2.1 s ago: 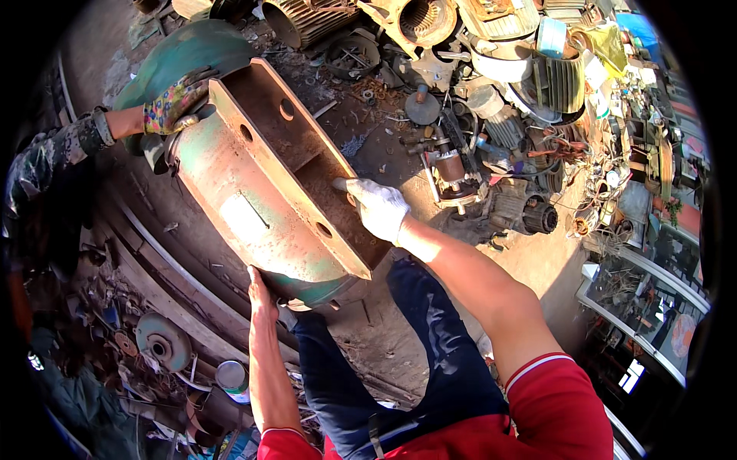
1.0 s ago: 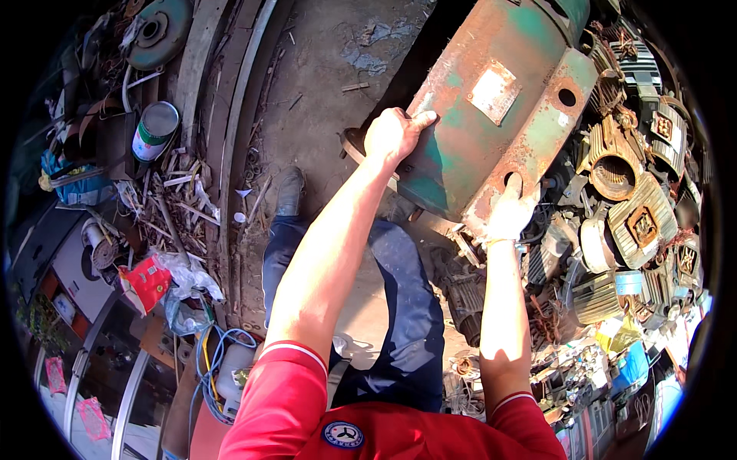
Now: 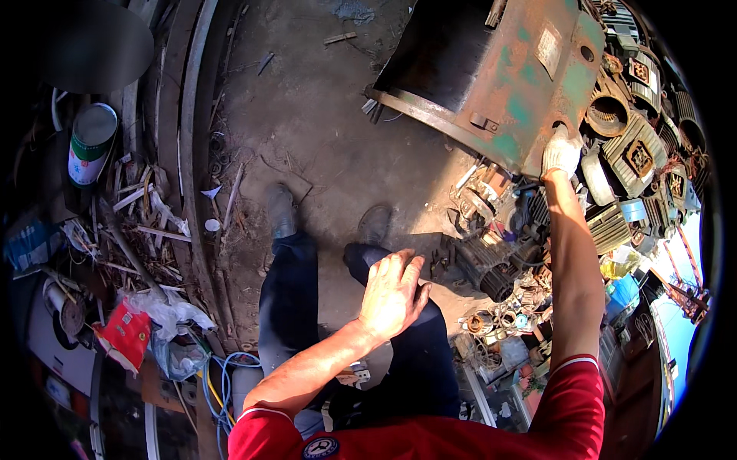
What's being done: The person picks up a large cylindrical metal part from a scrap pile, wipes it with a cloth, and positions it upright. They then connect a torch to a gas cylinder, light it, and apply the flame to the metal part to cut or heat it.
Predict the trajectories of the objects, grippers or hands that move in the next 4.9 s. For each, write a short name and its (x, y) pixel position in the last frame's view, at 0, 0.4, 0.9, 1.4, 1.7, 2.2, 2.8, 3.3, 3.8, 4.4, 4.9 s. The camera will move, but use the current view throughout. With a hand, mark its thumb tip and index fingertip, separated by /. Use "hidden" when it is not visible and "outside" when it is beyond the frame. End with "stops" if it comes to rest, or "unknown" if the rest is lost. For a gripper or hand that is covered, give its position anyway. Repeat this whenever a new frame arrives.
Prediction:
rusty green cylindrical motor housing: (512, 63) (503, 71) (508, 56) (509, 58) (506, 56) (513, 54) (514, 42) (514, 40) (508, 45) (515, 34) (510, 36)
left hand: (425, 285)/(421, 254) (407, 236)/(409, 201) (412, 64)/(433, 53) (408, 65)/(416, 56) (396, 47)/(403, 33) (357, 159)/(331, 133) (368, 198)/(339, 176) outside (521, 4)/outside (282, 174)/(238, 168) (195, 222)/(162, 225)
right hand: (554, 139)/(559, 134) (562, 127)/(563, 122) (559, 128)/(566, 127) (559, 129)/(567, 132) (557, 130)/(569, 135) (553, 127)/(559, 129) (558, 128)/(561, 140) (553, 134)/(554, 145) (548, 125)/(544, 138) (538, 152)/(551, 139) (555, 124)/(553, 137)

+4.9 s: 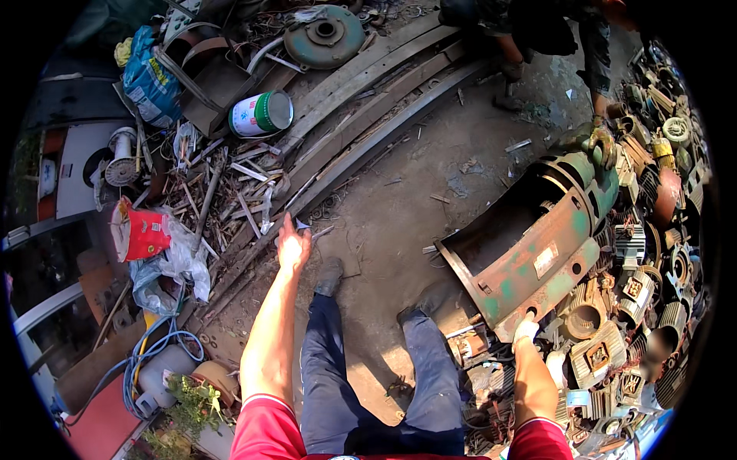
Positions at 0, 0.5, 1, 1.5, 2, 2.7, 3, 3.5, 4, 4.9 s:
rusty green cylindrical motor housing: (536, 247) (533, 240) (530, 231) (532, 239) (530, 238) (527, 236) (528, 234) (534, 239) (536, 245) (535, 248)
left hand: (310, 231)/(287, 212) (394, 216)/(379, 183) (476, 46)/(459, 14) (486, 42)/(471, 12) (474, 34)/(462, 8) (475, 40)/(467, 12) (478, 43)/(471, 14) (491, 161)/(487, 125) (396, 291)/(389, 268) (374, 301)/(367, 280)

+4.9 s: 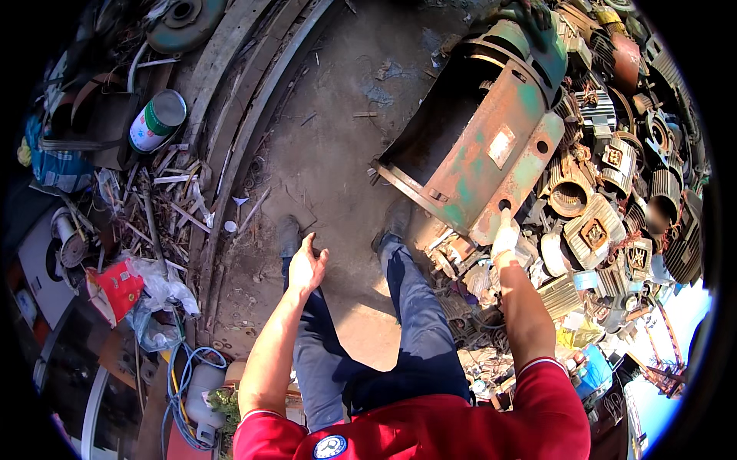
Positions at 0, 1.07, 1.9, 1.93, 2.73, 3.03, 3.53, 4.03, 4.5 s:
left hand: (326, 252)/(311, 233) (311, 416)/(323, 400) (380, 174)/(396, 157) (385, 159)/(399, 145) (404, 150)/(431, 137) (319, 375)/(362, 369) (355, 445)/(378, 450) (417, 364)/(417, 353) (383, 416)/(384, 412)
right hand: (506, 211)/(506, 222) (299, 339)/(299, 329) (374, 309)/(379, 301) (364, 305)/(368, 298) (319, 272)/(322, 270) (299, 291)/(301, 282) (376, 369)/(379, 360) (274, 439)/(273, 431) (225, 422)/(228, 413)

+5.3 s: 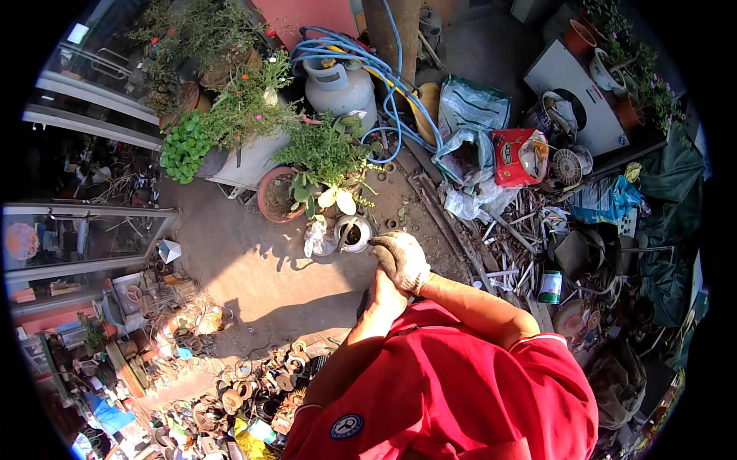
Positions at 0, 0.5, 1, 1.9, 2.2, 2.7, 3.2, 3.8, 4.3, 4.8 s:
red-handled cutting torch: hidden hidden (368, 34) (368, 34) (368, 34) (376, 44) (372, 54) (407, 36) (523, 112) (574, 203)
left hand: (381, 254)/(404, 248) (381, 202)/(386, 206) (391, 194)/(386, 196) (327, 91)/(322, 93) (354, 85)/(345, 83) (378, 49)/(376, 48) (379, 54)/(372, 50) (404, 35)/(392, 32) (521, 137)/(511, 115) (379, 44)/(357, 39)
right hand: (384, 246)/(383, 237) (557, 289)/(554, 292) (509, 263)/(506, 264) (529, 230)/(526, 234) (507, 238)/(504, 243) (489, 229)/(487, 235) (483, 233)/(481, 239) (467, 172)/(466, 171) (539, 132)/(524, 127) (586, 218)/(576, 210)

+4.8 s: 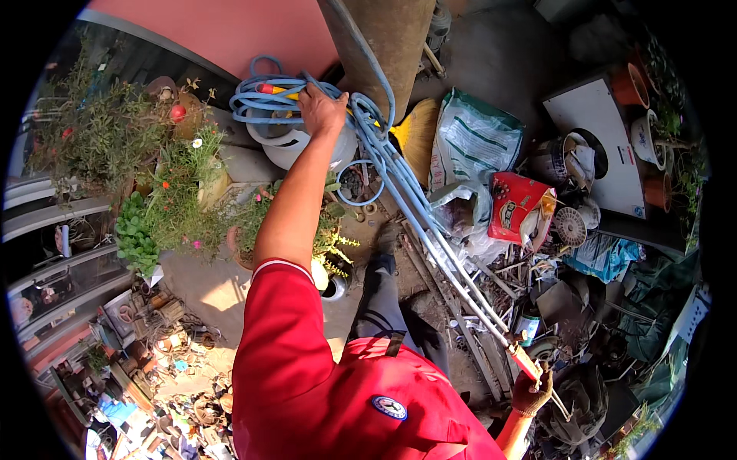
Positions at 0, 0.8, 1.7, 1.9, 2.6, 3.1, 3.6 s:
red-handled cutting torch: (539, 379) (523, 362) (537, 397) (547, 428) (589, 363) (492, 268) (524, 260)
blue gas hose bundle: (305, 103) (323, 109) outside outside (499, 348) (493, 291) (493, 291)
brass gas tank valve knob: hidden hidden hidden (284, 212) (284, 212) (287, 112) (287, 103)
left hand: (346, 96)/(312, 87) (306, 80)/(298, 61) unknown
right hand: (551, 374)/(546, 364) (535, 357)/(527, 351) (537, 378)/(536, 369) (557, 418)/(561, 410) (584, 341)/(580, 347) (480, 274)/(489, 280) (503, 268)/(507, 273)

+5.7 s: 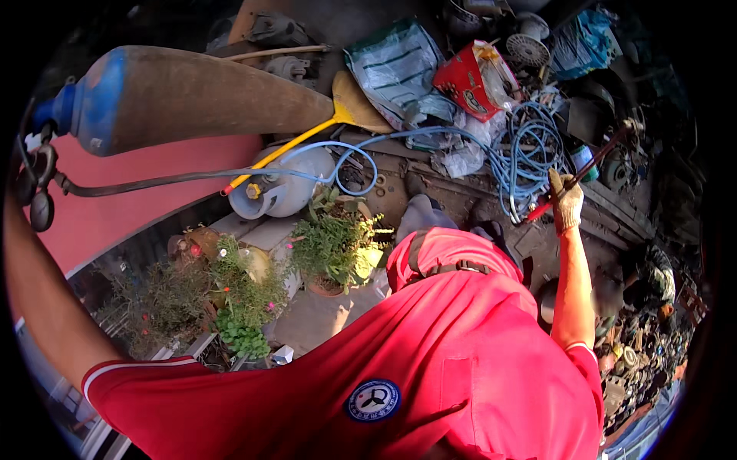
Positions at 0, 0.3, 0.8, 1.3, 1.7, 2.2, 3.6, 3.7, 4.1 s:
red-handled cutting torch: (578, 176) (557, 187) (563, 194) (572, 174) (582, 194) (584, 199) (590, 200) (586, 194) (571, 186)
right hand: (551, 168)/(555, 184) (543, 172)/(550, 186) (546, 184)/(550, 198) (547, 174)/(552, 185) (556, 187)/(555, 198) (561, 192)/(559, 199) (566, 190)/(564, 196) (564, 187)/(562, 193) (552, 178)/(551, 183)

